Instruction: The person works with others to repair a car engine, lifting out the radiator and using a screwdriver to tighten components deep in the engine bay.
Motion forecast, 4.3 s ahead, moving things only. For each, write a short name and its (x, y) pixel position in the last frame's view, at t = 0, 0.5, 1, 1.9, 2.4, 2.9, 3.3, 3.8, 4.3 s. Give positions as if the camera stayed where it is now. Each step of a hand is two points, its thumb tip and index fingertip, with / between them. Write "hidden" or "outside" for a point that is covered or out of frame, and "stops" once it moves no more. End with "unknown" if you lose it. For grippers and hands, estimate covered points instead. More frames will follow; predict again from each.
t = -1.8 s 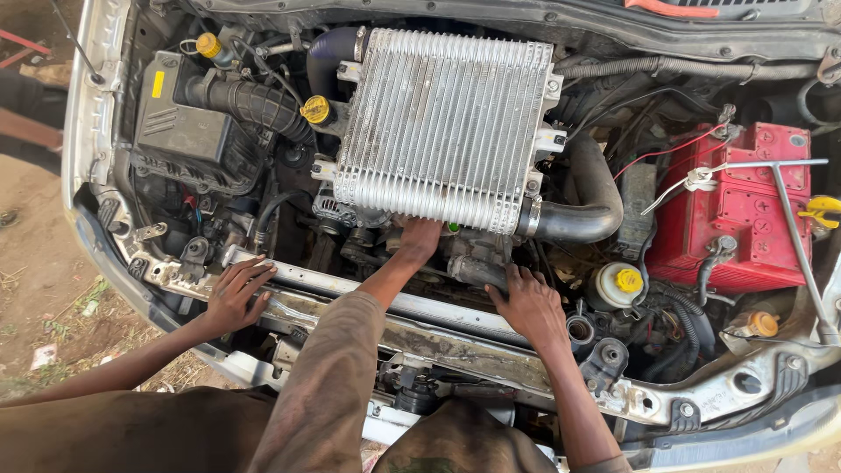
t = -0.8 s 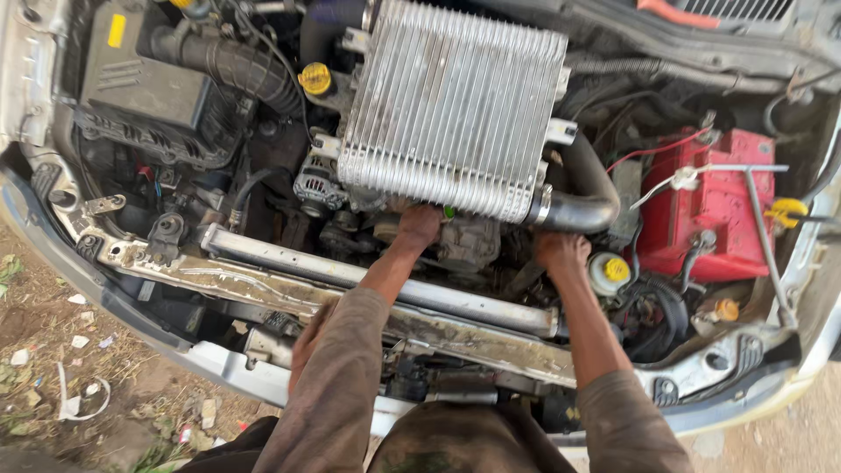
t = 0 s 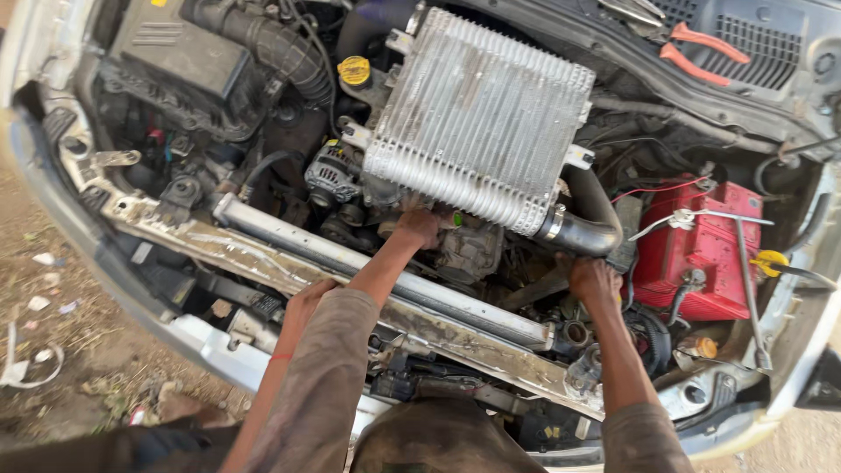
grey radiator hose with metal housing: (545, 286) (541, 278) (529, 302) hidden hidden hidden hidden hidden hidden
small dark metal bolt: hidden (344, 254) (324, 292) (325, 284) (310, 307) (325, 302) (330, 301) stops
left hand: (429, 241)/(428, 231) (359, 238)/(364, 229) (333, 272)/(330, 280) (331, 261)/(332, 283) (316, 285)/(317, 305) (330, 278)/(332, 294) (337, 278)/(337, 297) stops
right hand: (562, 258)/(582, 270) (557, 255)/(576, 262) (526, 257)/(539, 238) (550, 327)/(563, 318) (561, 321)/(578, 314) (569, 323)/(578, 319) stops

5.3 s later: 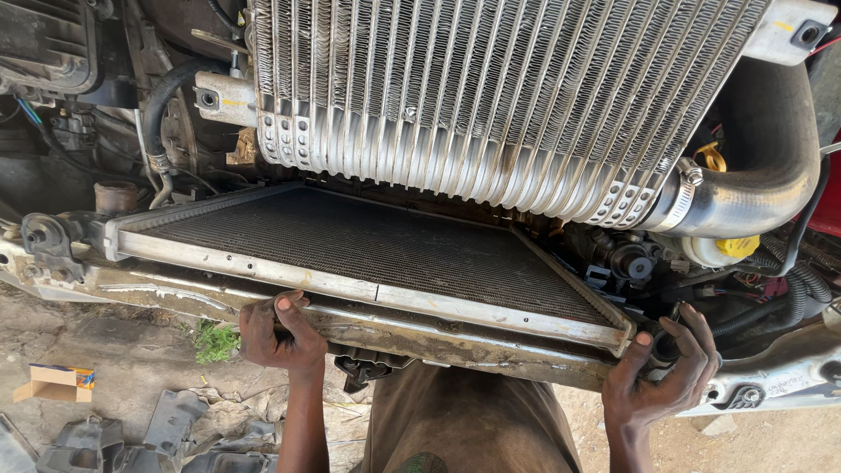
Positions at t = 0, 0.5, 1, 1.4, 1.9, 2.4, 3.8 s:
small dark metal bolt: (281, 328) (276, 323) (274, 328) (272, 332) (270, 337) (258, 339) hidden
left hand: (279, 299)/(295, 296) (275, 298)/(293, 290) (279, 306)/(301, 277) (273, 306)/(292, 280) (261, 310)/(294, 288) (253, 326)/(274, 309) outside
right hand: (648, 333)/(661, 326) (637, 325)/(658, 321) (638, 324)/(666, 318) (647, 325)/(675, 324) (651, 343)/(687, 334) (634, 375)/(681, 377) (651, 355)/(651, 343)

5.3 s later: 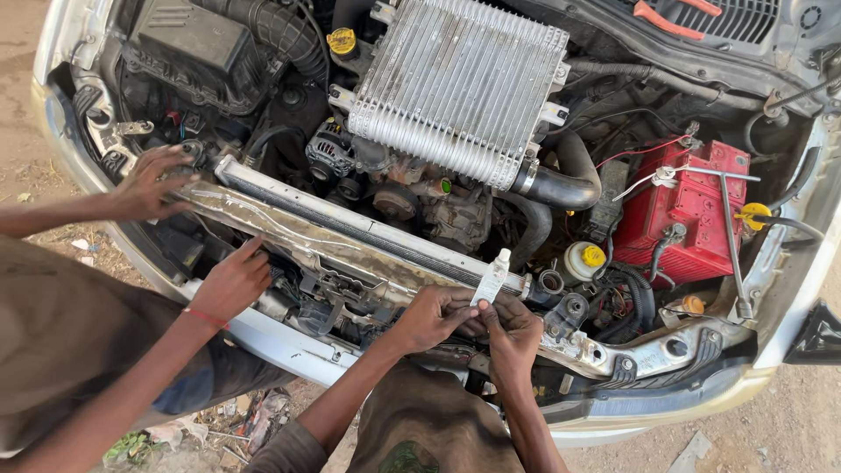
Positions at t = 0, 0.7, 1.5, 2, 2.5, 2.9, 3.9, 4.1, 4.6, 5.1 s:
white sealant tube: (490, 281) (487, 289) (484, 286) (487, 298) (491, 307) (494, 316) (486, 317) (487, 317) (488, 324) (489, 328)
small white tube cap: (505, 255) (498, 272) (489, 265) (495, 268) (501, 276) (504, 284) (496, 283) (496, 283) (496, 294) (501, 306)
left hand: (478, 312)/(490, 298) (476, 312)/(477, 303) (476, 303)/(464, 302) (480, 307)/(480, 306) (486, 306)/(494, 306) (489, 315)/(496, 319) (482, 311)/(491, 310) (484, 308)/(489, 312) (485, 315)/(493, 311) (486, 316)/(480, 322)
right hand: (482, 302)/(483, 293) (480, 305)/(471, 298) (483, 295)/(482, 300) (491, 305)/(494, 319) (500, 314)/(493, 316) (500, 319)/(493, 318) (489, 315)/(490, 323) (493, 316)/(500, 321) (494, 315)/(494, 321) (494, 322)/(506, 337)

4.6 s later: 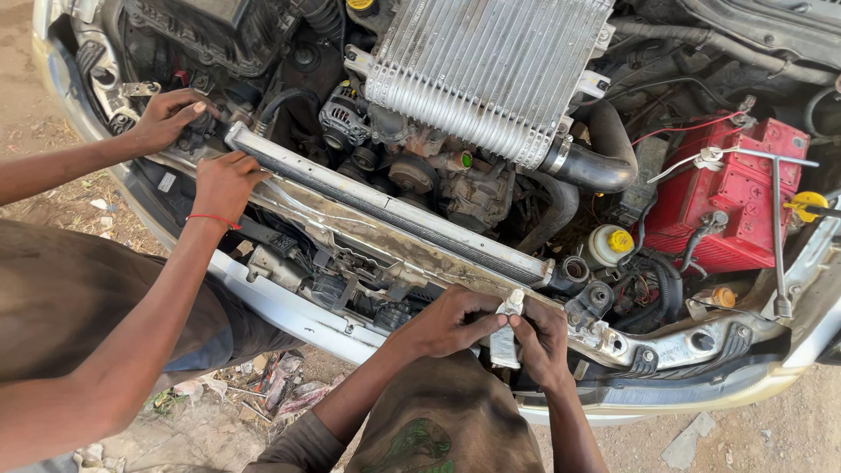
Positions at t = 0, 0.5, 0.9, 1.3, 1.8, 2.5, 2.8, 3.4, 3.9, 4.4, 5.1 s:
white sealant tube: (507, 327) (508, 332) (498, 334) (496, 319) (477, 331) (486, 319) (480, 321) (466, 325) (503, 379) (500, 363) (501, 352)
small white tube cap: (516, 296) (521, 308) (516, 313) (513, 307) (506, 320) (515, 308) (509, 310) (515, 302) (419, 252) (407, 244) (399, 248)
left hand: (505, 321)/(513, 315) (505, 321)/(499, 326) (494, 329)/(493, 313) (494, 320)/(500, 293) (494, 332)/(492, 343) (499, 322)/(495, 313) (496, 323)/(485, 333) (483, 325)/(478, 332) (515, 375)/(524, 362) (511, 362)/(509, 358) (510, 352)/(519, 348)
right hand: (513, 316)/(512, 321) (512, 324)/(524, 339) (512, 313)/(516, 305) (512, 309)/(522, 311) (511, 327)/(507, 310) (518, 313)/(520, 299) (519, 319)/(509, 308) (524, 313)/(518, 298) (417, 260)/(417, 246) (407, 255)/(410, 241) (453, 233)/(454, 226)

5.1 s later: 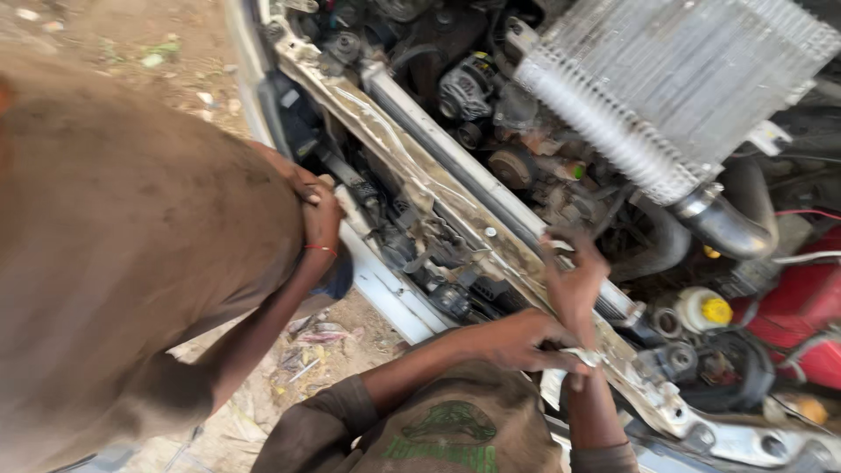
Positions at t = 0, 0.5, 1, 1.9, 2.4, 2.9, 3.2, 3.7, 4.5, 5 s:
grey radiator hose with metal housing: (668, 243) (652, 251) (599, 236) (603, 243) (649, 255) (633, 258) (631, 259) (632, 249) (635, 252) (637, 258)
white sealant tube: (562, 369) (542, 352) (536, 311) (551, 191) (557, 207) (600, 218) (608, 223) (610, 233) (621, 239) (622, 239)
left hand: (577, 373)/(579, 370) (556, 346)/(553, 349) (554, 305)/(545, 315) (555, 199)/(546, 198) (550, 215)/(540, 216) (602, 227)/(594, 216) (610, 231)/(604, 224) (609, 232)/(614, 237) (630, 231)/(625, 234) (629, 235)/(611, 250)
right hand: (545, 235)/(546, 227) (595, 216)/(649, 210) (583, 248)/(622, 221) (585, 246)/(596, 226) (648, 260)/(652, 237) (633, 269)/(633, 243) (633, 271)/(632, 244) (614, 242)/(634, 214) (632, 231)/(636, 212) (636, 234)/(643, 215)

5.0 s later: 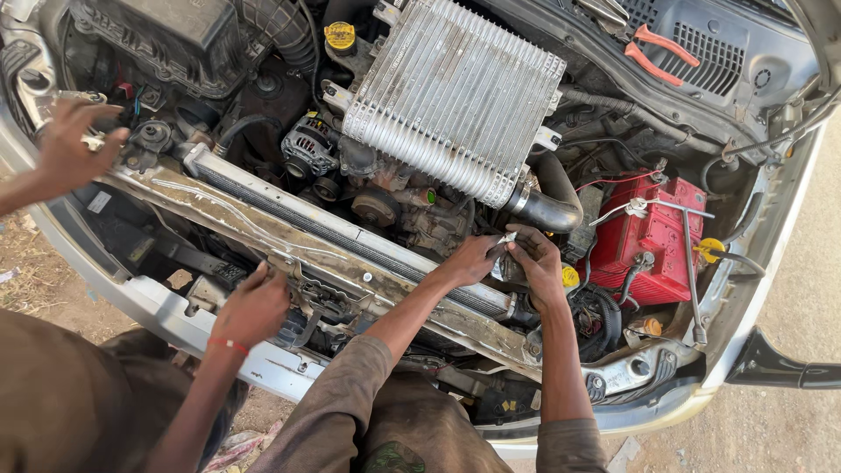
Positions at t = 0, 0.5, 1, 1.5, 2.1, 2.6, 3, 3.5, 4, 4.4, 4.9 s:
grey radiator hose with metal housing: (514, 268) (512, 266) (504, 259) (501, 246) (480, 251) (480, 254) (495, 251) (513, 246) (517, 253) (521, 251) (512, 252)
white sealant tube: (501, 251) (499, 248) (486, 226) (482, 222) (490, 222) (487, 219) (482, 217) (487, 213) (476, 230) (481, 232) (479, 237)
left hand: (505, 247)/(496, 263) (492, 252)/(494, 256) (485, 230)/(486, 242) (482, 229)/(482, 230) (489, 226)/(489, 229) (486, 223)/(487, 223) (481, 227)/(479, 227) (501, 224)/(482, 217) (492, 236)/(478, 233) (494, 233)/(476, 232) (488, 230)/(484, 230)
right hand: (508, 246)/(508, 228) (508, 241)/(511, 226) (518, 249)/(523, 223) (512, 250)/(512, 231) (495, 275)/(496, 254) (492, 267)/(488, 246) (493, 253)/(501, 228) (505, 264)/(549, 241) (496, 262)/(567, 248) (503, 258)/(594, 247) (499, 266)/(577, 247)

